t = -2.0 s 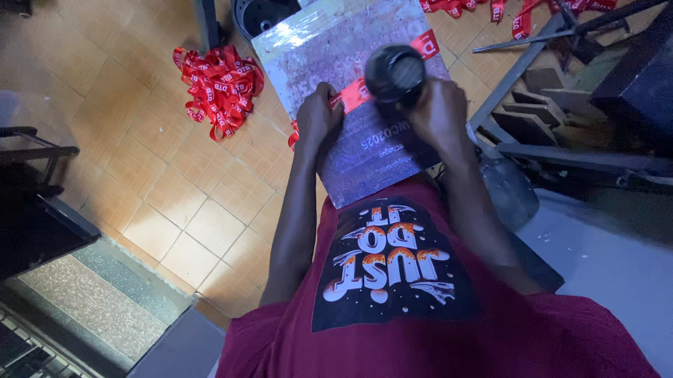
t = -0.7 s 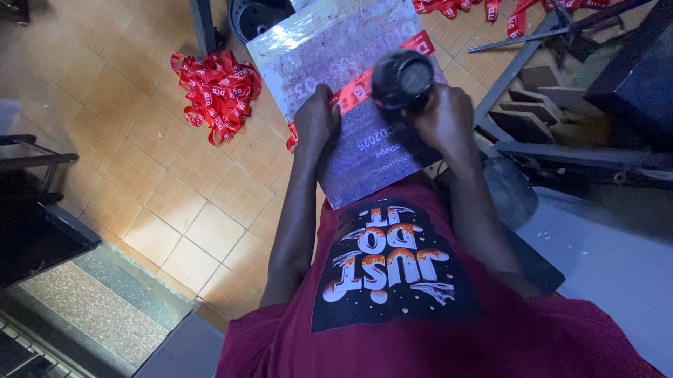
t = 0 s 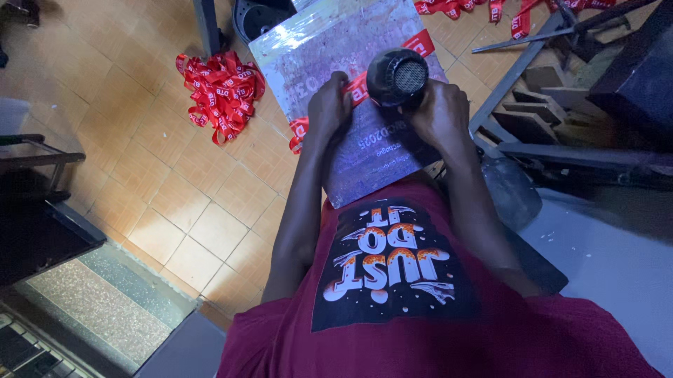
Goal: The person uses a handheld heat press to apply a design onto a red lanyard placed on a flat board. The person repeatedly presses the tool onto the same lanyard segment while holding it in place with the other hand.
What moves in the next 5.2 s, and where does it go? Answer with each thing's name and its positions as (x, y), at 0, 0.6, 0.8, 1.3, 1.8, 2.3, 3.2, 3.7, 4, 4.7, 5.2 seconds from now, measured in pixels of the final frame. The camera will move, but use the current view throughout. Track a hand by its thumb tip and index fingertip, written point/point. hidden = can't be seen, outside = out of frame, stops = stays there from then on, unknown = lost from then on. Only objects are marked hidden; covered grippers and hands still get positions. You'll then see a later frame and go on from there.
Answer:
black handheld heat blower: (397, 79) (386, 83) (412, 69) (380, 85) (387, 75) (397, 72) (390, 78) (383, 72) (393, 65) (390, 62) (373, 76)
red printed lanyard: (357, 89) (350, 90) (358, 89) (344, 95) (349, 94) (354, 90) (344, 95) (347, 91) (347, 92) (348, 90) (339, 96)
left hand: (349, 94)/(346, 78) (345, 95)/(341, 77) (333, 106)/(330, 90) (341, 101)/(335, 88) (341, 102)/(335, 88) (342, 102)/(335, 88) (313, 112)/(308, 98) (335, 97)/(330, 75) (324, 103)/(313, 84) stops
right hand: (403, 108)/(417, 97) (401, 105)/(408, 101) (414, 99)/(430, 90) (388, 112)/(402, 101) (391, 109)/(407, 95) (400, 99)/(419, 91) (395, 107)/(410, 96) (392, 98)/(401, 88) (401, 94)/(413, 83) (405, 78)/(416, 78) (381, 99)/(398, 93)

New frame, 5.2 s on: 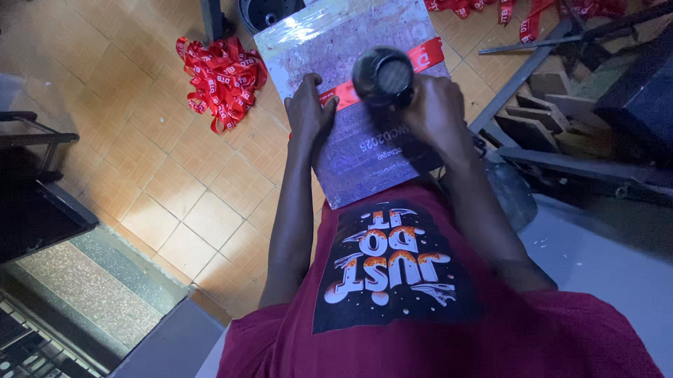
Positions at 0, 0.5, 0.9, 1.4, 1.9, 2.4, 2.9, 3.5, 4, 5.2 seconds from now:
black handheld heat blower: (384, 78) (379, 73) (397, 80) (415, 62) (406, 62) (387, 80) (384, 89) (388, 87) (402, 74) (417, 68)
red printed lanyard: (346, 94) (344, 95) (355, 90) (358, 88) (359, 93) (348, 99) (346, 99) (348, 97) (357, 94) (360, 91)
left hand: (336, 98)/(319, 81) (337, 96)/(320, 78) (341, 98)/(328, 73) (314, 104)/(303, 90) (334, 103)/(325, 86) (335, 98)/(324, 85) (334, 97)/(324, 84) (335, 99)/(324, 85) (336, 103)/(326, 85) (329, 104)/(324, 90)
right hand: (391, 102)/(408, 97) (390, 99)/(402, 90) (404, 107)/(419, 96) (417, 91)/(436, 83) (415, 86)/(427, 82) (400, 106)/(409, 98) (403, 114)/(407, 106) (406, 115)/(414, 103) (410, 102)/(422, 92) (422, 96)/(436, 90)

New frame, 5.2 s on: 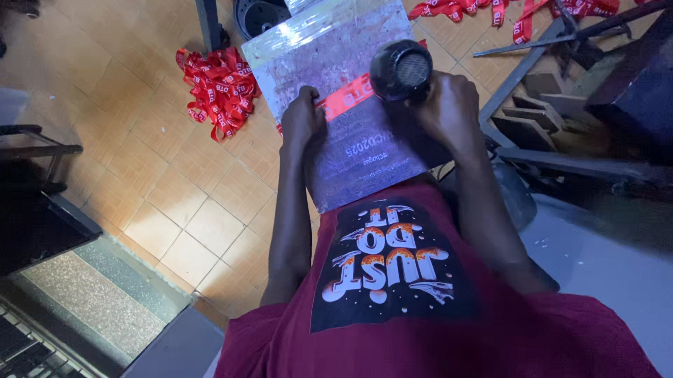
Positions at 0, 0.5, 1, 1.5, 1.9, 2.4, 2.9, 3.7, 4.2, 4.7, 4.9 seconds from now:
black handheld heat blower: (402, 71) (376, 85) (359, 100) (380, 94) (383, 86) (375, 99) (370, 98) (380, 85) (355, 106) (370, 106) (364, 104)
red printed lanyard: (350, 96) (339, 104) (326, 109) (339, 102) (340, 103) (337, 102) (336, 101) (334, 110) (326, 115) (335, 109) (330, 111)
left hand: (320, 110)/(315, 96) (324, 109)/(313, 93) (325, 110)/(313, 94) (322, 109)/(310, 93) (321, 113)/(311, 96) (323, 109)/(311, 93) (328, 110)/(321, 92) (305, 126)/(300, 110) (321, 118)/(315, 104) stops
right hand: (408, 98)/(422, 92) (388, 108)/(397, 101) (378, 124)/(382, 114) (393, 114)/(401, 113) (386, 110)/(406, 104) (384, 124)/(397, 117) (377, 121)/(395, 115) (386, 109)/(400, 102) (369, 130)/(379, 119) (382, 130)/(393, 123) (387, 122)/(388, 121)

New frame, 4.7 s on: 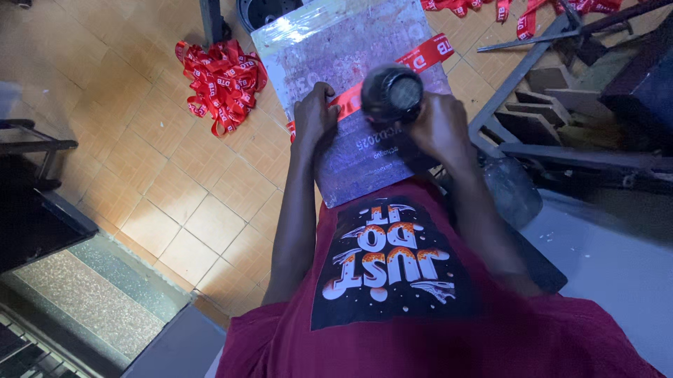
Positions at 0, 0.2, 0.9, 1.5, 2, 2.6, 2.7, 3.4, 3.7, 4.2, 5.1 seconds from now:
black handheld heat blower: (392, 94) (387, 93) (386, 80) (391, 92) (385, 95) (385, 91) (386, 85) (388, 74) (399, 77) (400, 68) (399, 76)
red printed lanyard: (351, 100) (347, 102) (350, 100) (350, 100) (349, 100) (346, 100) (346, 100) (349, 95) (355, 90) (356, 91) (363, 88)
left hand: (339, 108)/(331, 92) (338, 109)/(329, 93) (338, 109)/(330, 91) (336, 107)/(331, 92) (341, 106)/(336, 85) (332, 112)/(327, 95) (332, 112)/(326, 96) (334, 108)/(329, 100) (333, 107)/(327, 100) (332, 110)/(329, 102) (357, 98)/(351, 71)
right hand: (405, 119)/(416, 113) (411, 111)/(411, 110) (395, 103)/(411, 97) (403, 118)/(414, 110) (400, 119)/(407, 115) (406, 106)/(408, 109) (401, 106)/(408, 104) (399, 101)/(413, 94) (408, 103)/(421, 102) (403, 97)/(420, 88) (407, 100)/(421, 94)

